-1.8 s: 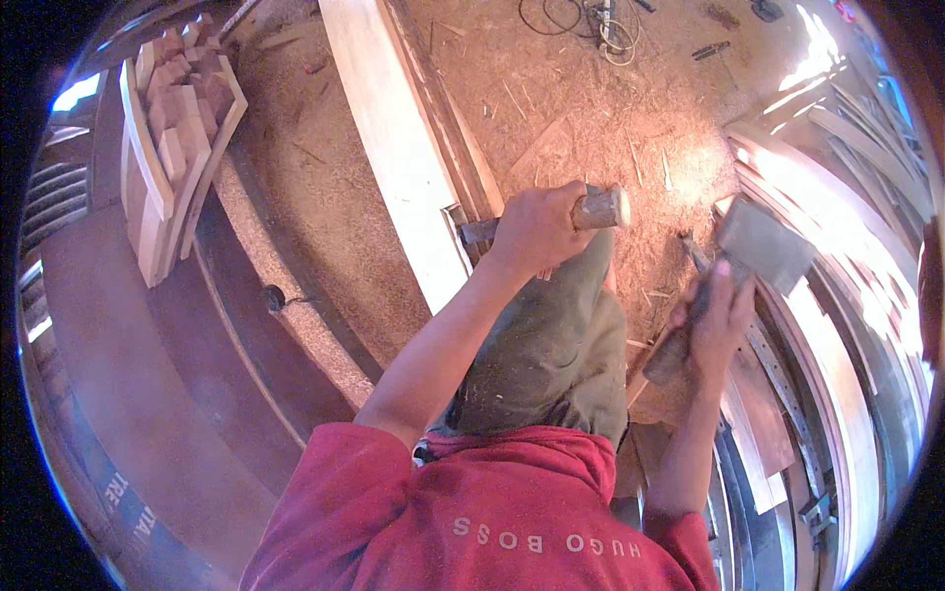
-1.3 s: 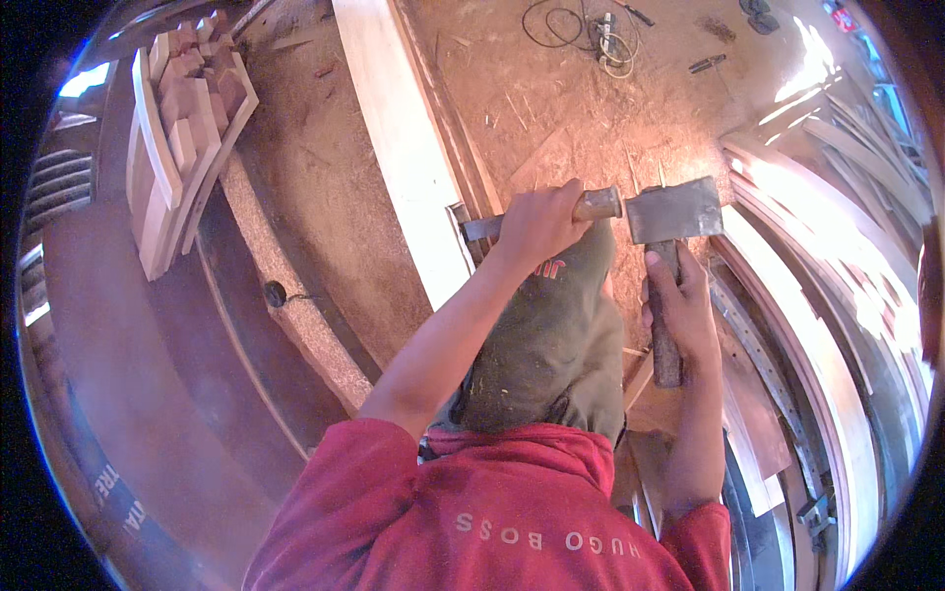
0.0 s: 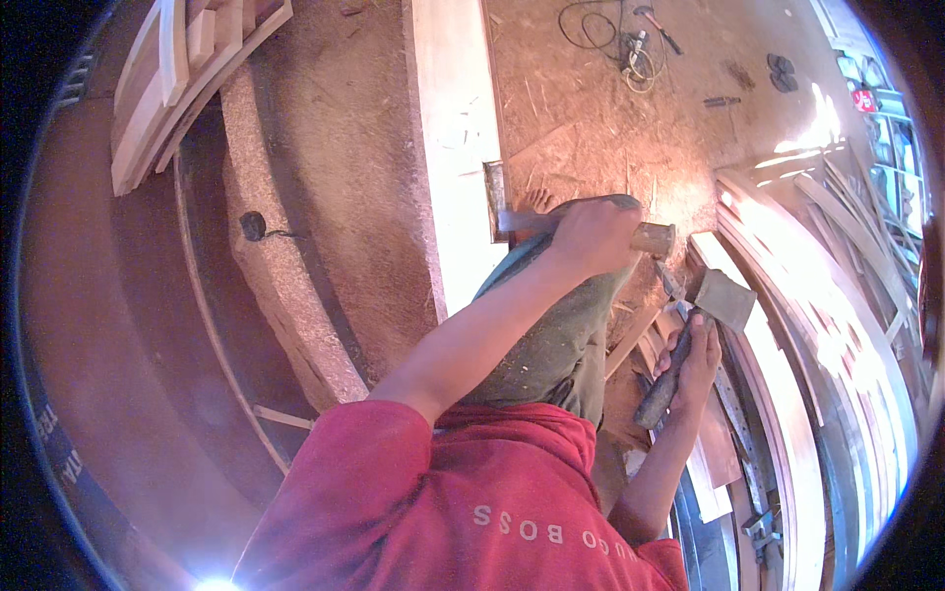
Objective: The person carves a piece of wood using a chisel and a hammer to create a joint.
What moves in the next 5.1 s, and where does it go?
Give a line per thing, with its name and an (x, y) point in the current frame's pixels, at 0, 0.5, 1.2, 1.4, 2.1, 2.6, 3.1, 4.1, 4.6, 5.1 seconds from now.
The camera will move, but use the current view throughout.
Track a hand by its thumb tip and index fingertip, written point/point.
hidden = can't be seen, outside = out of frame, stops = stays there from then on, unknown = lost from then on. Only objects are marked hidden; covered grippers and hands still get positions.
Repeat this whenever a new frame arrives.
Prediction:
wooden-handled chisel: (588, 230) (583, 236) (579, 231) (575, 229) (591, 204) (589, 198) (591, 198) (576, 198) (580, 178) (585, 179)
short-handled steel hatchet: (704, 331) (742, 321) (719, 302) (693, 285) (713, 333) (725, 318) (745, 301) (700, 256) (736, 288) (739, 277)
left hand: (632, 251)/(627, 229) (620, 251)/(622, 223) (620, 240)/(612, 229) (617, 241)/(609, 225) (636, 210)/(627, 198) (635, 210)/(628, 194) (632, 210)/(628, 195) (617, 210)/(607, 192) (627, 187)/(621, 173) (627, 194)/(623, 177)
right hand: (697, 317)/(689, 321) (737, 306)/(725, 306) (684, 282)/(683, 281) (679, 279)/(677, 279) (712, 315)/(704, 319) (727, 299)/(716, 306) (748, 283)/(736, 286) (687, 253)/(686, 253) (726, 274)/(718, 275) (728, 263)/(716, 261)

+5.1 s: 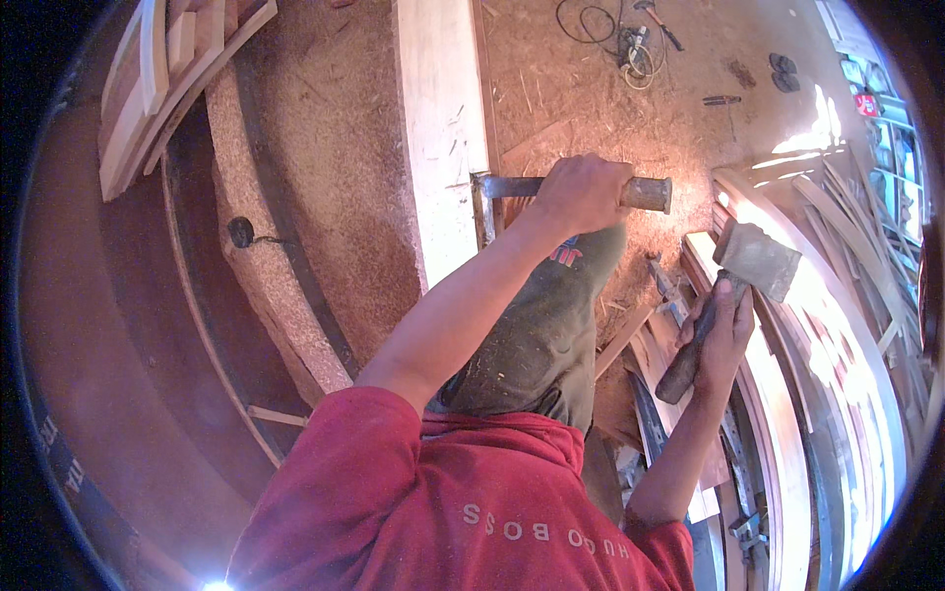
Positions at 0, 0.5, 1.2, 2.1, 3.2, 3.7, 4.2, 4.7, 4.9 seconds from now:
wooden-handled chisel: (576, 189) (566, 185) (582, 194) (445, 108) (452, 134) (468, 182) (474, 166) (459, 144) (448, 138)
short-handled steel hatchet: (731, 297) (687, 267) (721, 306) (708, 346) (649, 364) (616, 350) (536, 248) (532, 260) (501, 197)
left hand: (619, 205)/(616, 188) (613, 202)/(603, 182) (615, 220)/(622, 191) (466, 83)/(455, 64) (488, 113)/(468, 111) (505, 169)/(488, 167) (519, 164)/(507, 147) (483, 124)/(469, 102) (488, 128)/(466, 97)
right hand: (720, 282)/(709, 278) (686, 257)/(681, 259) (711, 293)/(702, 297) (702, 333)/(695, 332) (628, 357)/(632, 345) (576, 362)/(591, 341) (509, 280)/(549, 265) (454, 286)/(510, 239) (480, 257)/(531, 215)

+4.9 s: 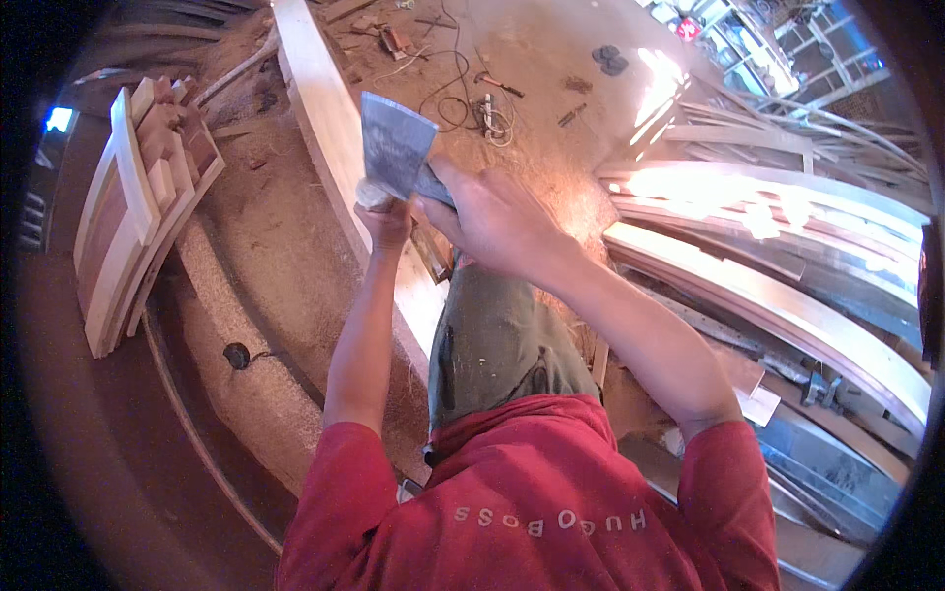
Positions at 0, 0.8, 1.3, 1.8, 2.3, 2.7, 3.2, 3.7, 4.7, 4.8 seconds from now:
wooden-handled chisel: (384, 210) (421, 187) (482, 221) (483, 218) (477, 214) (475, 213) (468, 198) (475, 206) (428, 181) (423, 169)
short-handled steel hatchet: (425, 174) (571, 259) (609, 263) (612, 224) (595, 207) (567, 201) (591, 197) (617, 229) (583, 241) (582, 250)
left hand: (407, 191)/(386, 178) (440, 188)/(431, 169) (522, 226)/(519, 191) (519, 226)/(517, 190) (511, 213)/(508, 186) (505, 212)/(499, 186) (491, 191)/(483, 175) (505, 202)/(498, 181) (465, 175)/(467, 163) (451, 165)/(447, 153)
right hand: (427, 208)/(444, 182) (554, 270)/(564, 263) (593, 266)/(596, 268) (584, 225)/(586, 231) (579, 205)/(581, 210) (563, 199)/(570, 198) (576, 195)/(579, 204) (605, 224)/(605, 233) (568, 242)/(572, 250) (569, 247)/(571, 255)

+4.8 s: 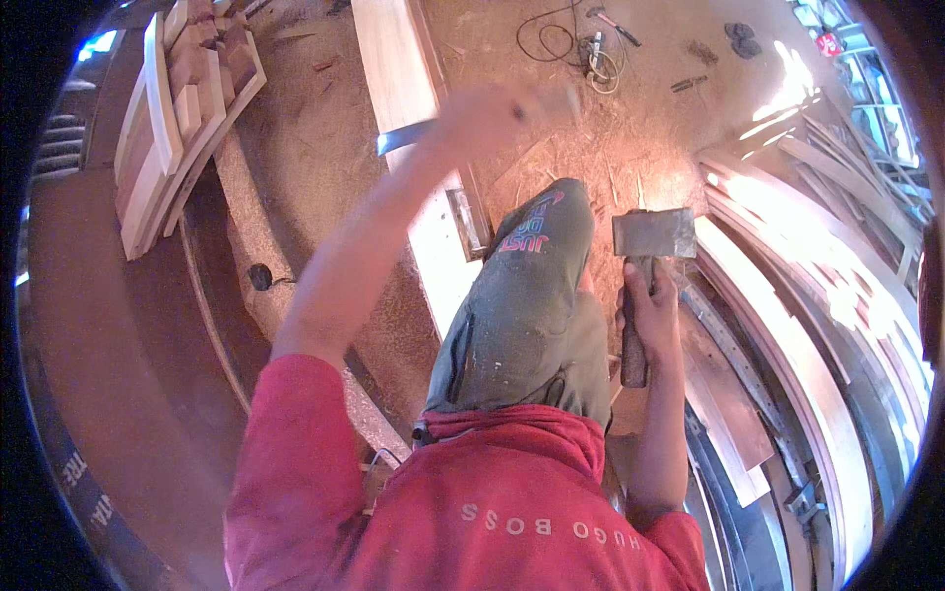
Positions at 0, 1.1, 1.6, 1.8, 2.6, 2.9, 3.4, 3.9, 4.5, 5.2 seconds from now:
wooden-handled chisel: (478, 121) (431, 188) (446, 210) (441, 215) (415, 174) (428, 195) (403, 168) (436, 233) (416, 205) (435, 231)
short-handled steel hatchet: (644, 273) (633, 314) (549, 251) (493, 256) (546, 236) (524, 234) (522, 233) (481, 291) (520, 279) (469, 305)
left hand: (514, 123)/(513, 106) (462, 169)/(456, 177) (482, 203)/(469, 200) (477, 205)/(454, 177) (429, 149)/(422, 155) (459, 169)/(446, 159) (420, 150)/(418, 148) (474, 210)/(463, 192) (420, 187)/(400, 179) (482, 224)/(464, 198)
right hand: (629, 267)/(630, 273) (613, 312)/(618, 306) (509, 293)/(545, 253) (486, 288)/(518, 252) (520, 275)/(547, 232) (493, 278)/(519, 237) (496, 283)/(523, 240) (476, 317)/(504, 276) (495, 321)/(526, 275) (469, 336)/(493, 293)

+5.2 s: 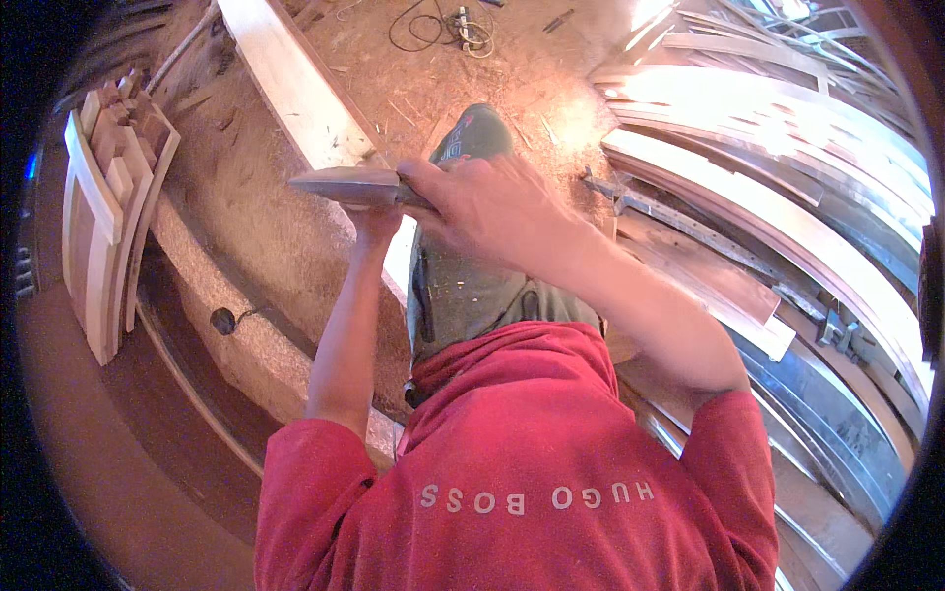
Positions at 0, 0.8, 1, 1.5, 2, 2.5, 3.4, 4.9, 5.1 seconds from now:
wooden-handled chisel: (363, 205) (359, 185) (365, 199) (372, 221) (379, 208) (300, 190) (338, 162) (407, 234) (417, 226)
short-handled steel hatchet: (396, 191) (454, 165) (449, 172) (414, 215) (445, 217) (559, 216) (642, 160) (280, 64) (262, 94)
left hand: (403, 183)/(378, 166) (391, 167)/(374, 158) (399, 168)/(380, 154) (408, 191)/(386, 175) (379, 170)/(386, 170) (292, 151)/(283, 167) (350, 142)/(291, 142) (388, 195)/(363, 197) (393, 192)/(366, 196)
right hand: (406, 216)/(414, 175) (445, 205)/(461, 171) (440, 218)/(459, 181) (424, 241)/(419, 184) (446, 247)/(455, 202) (530, 241)/(553, 226) (625, 160)/(627, 167) (290, 78)/(284, 71) (277, 95)/(270, 93)

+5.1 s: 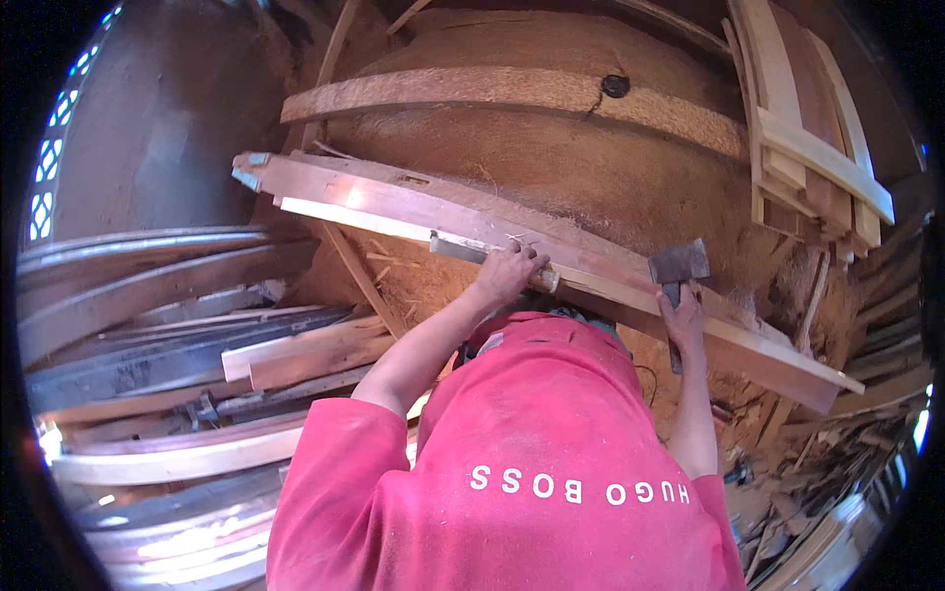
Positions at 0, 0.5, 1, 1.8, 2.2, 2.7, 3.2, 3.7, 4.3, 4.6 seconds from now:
wooden-handled chisel: (495, 262) (508, 265) (413, 185) (456, 224) (461, 231) (461, 234) (459, 230) (467, 234) (470, 247) (471, 259)
short-handled steel hatchet: (676, 293) (683, 302) (685, 301) (621, 239) (607, 230) (572, 216) (574, 218) (570, 217) (497, 188) (487, 196)
left hand: (526, 273)/(543, 259) (543, 280)/(557, 272) (421, 175)/(415, 161) (474, 214)/(471, 221) (486, 223)/(478, 226) (482, 226)/(475, 228) (483, 222)/(474, 225) (496, 227)/(490, 232) (498, 237)/(491, 222) (499, 247)/(489, 232)
right hand: (659, 297)/(672, 295) (670, 311)/(683, 305) (663, 296)/(677, 296) (596, 252)/(611, 234) (585, 248)/(599, 233) (556, 243)/(582, 234) (559, 242)/(583, 233) (556, 241)/(583, 233) (504, 214)/(520, 194) (496, 221)/(508, 197)

